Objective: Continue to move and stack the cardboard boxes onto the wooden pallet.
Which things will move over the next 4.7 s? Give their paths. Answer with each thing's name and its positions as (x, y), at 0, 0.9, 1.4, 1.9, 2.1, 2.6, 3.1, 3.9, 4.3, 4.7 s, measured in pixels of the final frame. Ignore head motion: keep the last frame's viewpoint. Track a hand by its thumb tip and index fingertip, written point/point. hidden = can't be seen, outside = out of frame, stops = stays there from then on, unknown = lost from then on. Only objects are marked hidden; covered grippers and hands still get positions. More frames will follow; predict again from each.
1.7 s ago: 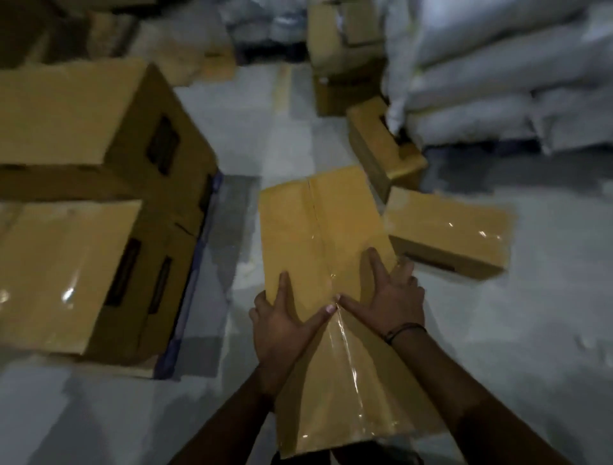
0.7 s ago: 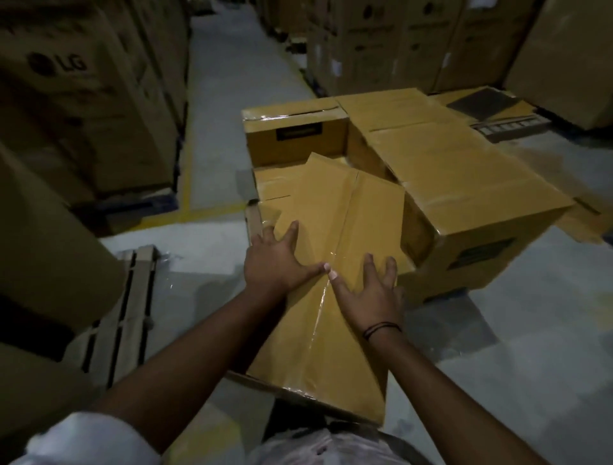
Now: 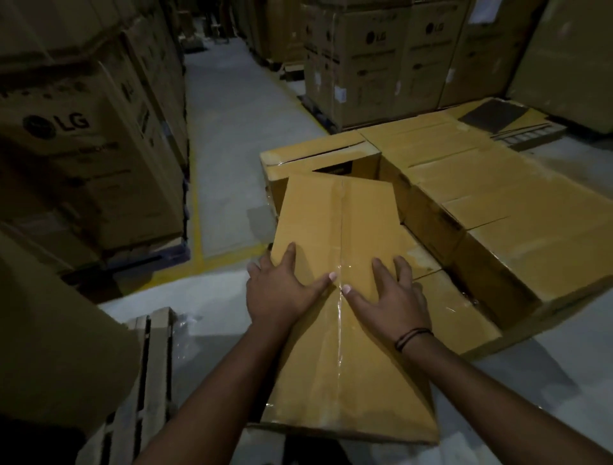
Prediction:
taped brown cardboard box: (342, 297) (288, 189) (299, 171) (295, 167) (295, 166) (317, 176) (314, 174) (311, 168) (319, 176) (327, 181)
left hand: (333, 271)/(289, 241) (284, 171)/(275, 151) (293, 161)/(299, 146) (287, 162)/(304, 152) (287, 160)/(305, 151) (277, 182)/(297, 170) (262, 188)/(291, 173) (265, 184)/(290, 172) (266, 185)/(291, 173) (294, 178)/(310, 165)
right hand: (347, 285)/(376, 257) (291, 181)/(325, 176) (300, 168)/(329, 167) (292, 165)/(315, 171) (294, 163)/(316, 171) (299, 186)/(321, 190) (271, 198)/(303, 198) (281, 195)/(306, 201) (309, 208)/(304, 216) (322, 209)/(330, 218)

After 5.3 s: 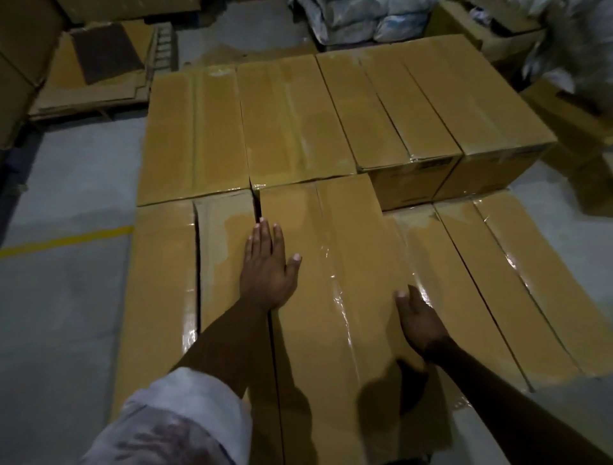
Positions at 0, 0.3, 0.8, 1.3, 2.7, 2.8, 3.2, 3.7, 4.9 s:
left hand: (297, 255)/(275, 225) (299, 256)/(275, 224) (300, 256)/(276, 226) (302, 260)/(275, 230) (312, 436)/(279, 393) (312, 435)/(279, 393) (312, 438)/(280, 387) (313, 367)/(275, 320) (293, 341)/(272, 307)
right hand: (401, 293)/(409, 285) (378, 194)/(384, 206) (359, 201)/(371, 206) (340, 280)/(365, 252) (337, 463)/(353, 403) (334, 462)/(349, 401) (340, 462)/(341, 402) (332, 448)/(340, 377) (294, 440)/(307, 392)

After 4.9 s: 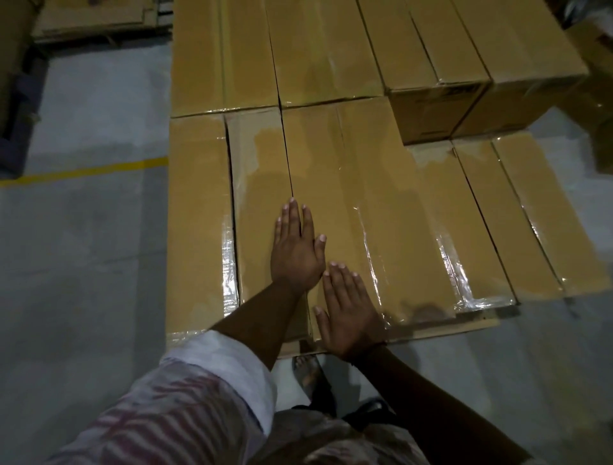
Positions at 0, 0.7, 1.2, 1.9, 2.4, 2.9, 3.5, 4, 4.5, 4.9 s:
taped brown cardboard box: outside outside outside outside outside outside outside outside outside (578, 185)
left hand: (320, 235)/(302, 207) (323, 233)/(305, 206) (431, 243)/(406, 209) outside outside outside outside outside outside outside
right hand: (319, 308)/(331, 275) (355, 269)/(384, 237) (444, 281)/(470, 247) outside outside outside outside outside outside outside

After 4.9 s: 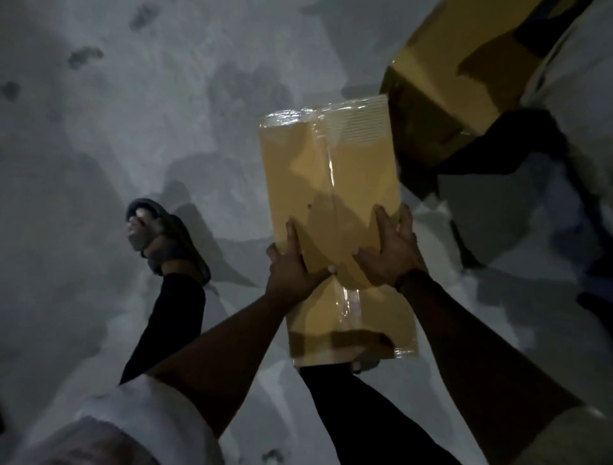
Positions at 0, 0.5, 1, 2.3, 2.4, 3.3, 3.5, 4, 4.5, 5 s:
taped brown cardboard box: (337, 230) (266, 194) outside hidden hidden outside outside outside outside hidden
right hand: (356, 251)/(381, 208) outside unknown

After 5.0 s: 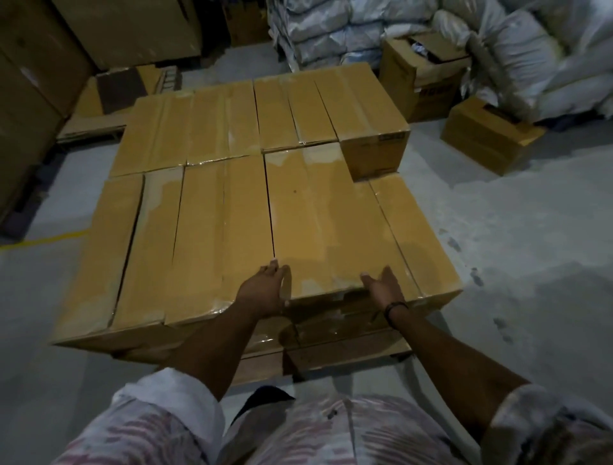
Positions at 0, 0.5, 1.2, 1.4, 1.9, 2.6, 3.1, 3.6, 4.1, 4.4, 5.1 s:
left hand: (289, 304)/(286, 262) (297, 238)/(277, 214) (294, 197)/(275, 174) (294, 179)/(274, 158) (295, 166)/(267, 148) (296, 163)/(266, 146) (292, 174)/(267, 160) (301, 250)/(279, 231) (294, 303)/(288, 254) (295, 302)/(287, 255) (313, 284)/(290, 256)
right hand: (361, 272)/(386, 268) (349, 239)/(374, 229) (328, 167)/(346, 162) (321, 165)/(341, 153) (286, 149)/(298, 136) (307, 139)/(326, 124) (300, 182)/(316, 166) (305, 256)/(316, 229) (342, 290)/(330, 263) (337, 292)/(334, 256) (363, 241)/(377, 237)

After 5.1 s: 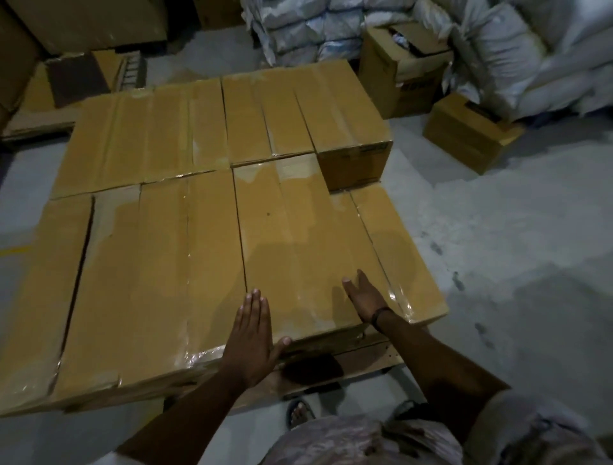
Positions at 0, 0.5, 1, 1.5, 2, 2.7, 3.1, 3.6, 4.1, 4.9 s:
brown Crompton cardboard box: (471, 132) (471, 132) (471, 132) (471, 132) (471, 132) (465, 130) (452, 138) (434, 157) (445, 153) (492, 129)
left hand: (289, 334)/(263, 298) (441, 262)/(416, 229) (559, 216)/(528, 195) (553, 159)/(526, 151) (526, 116)/(504, 116) (482, 132)/(470, 137) (469, 135)/(460, 139) (451, 144)/(433, 147) (451, 123)/(436, 127) (564, 77)/(540, 84)
right hand: (343, 278)/(358, 268) (456, 242)/(459, 227) (589, 205)/(590, 192) (582, 155)/(584, 146) (546, 113)/(545, 112) (476, 134)/(481, 130) (474, 133)/(473, 134) (461, 138)/(462, 130) (455, 118)/(450, 113) (549, 78)/(511, 73)

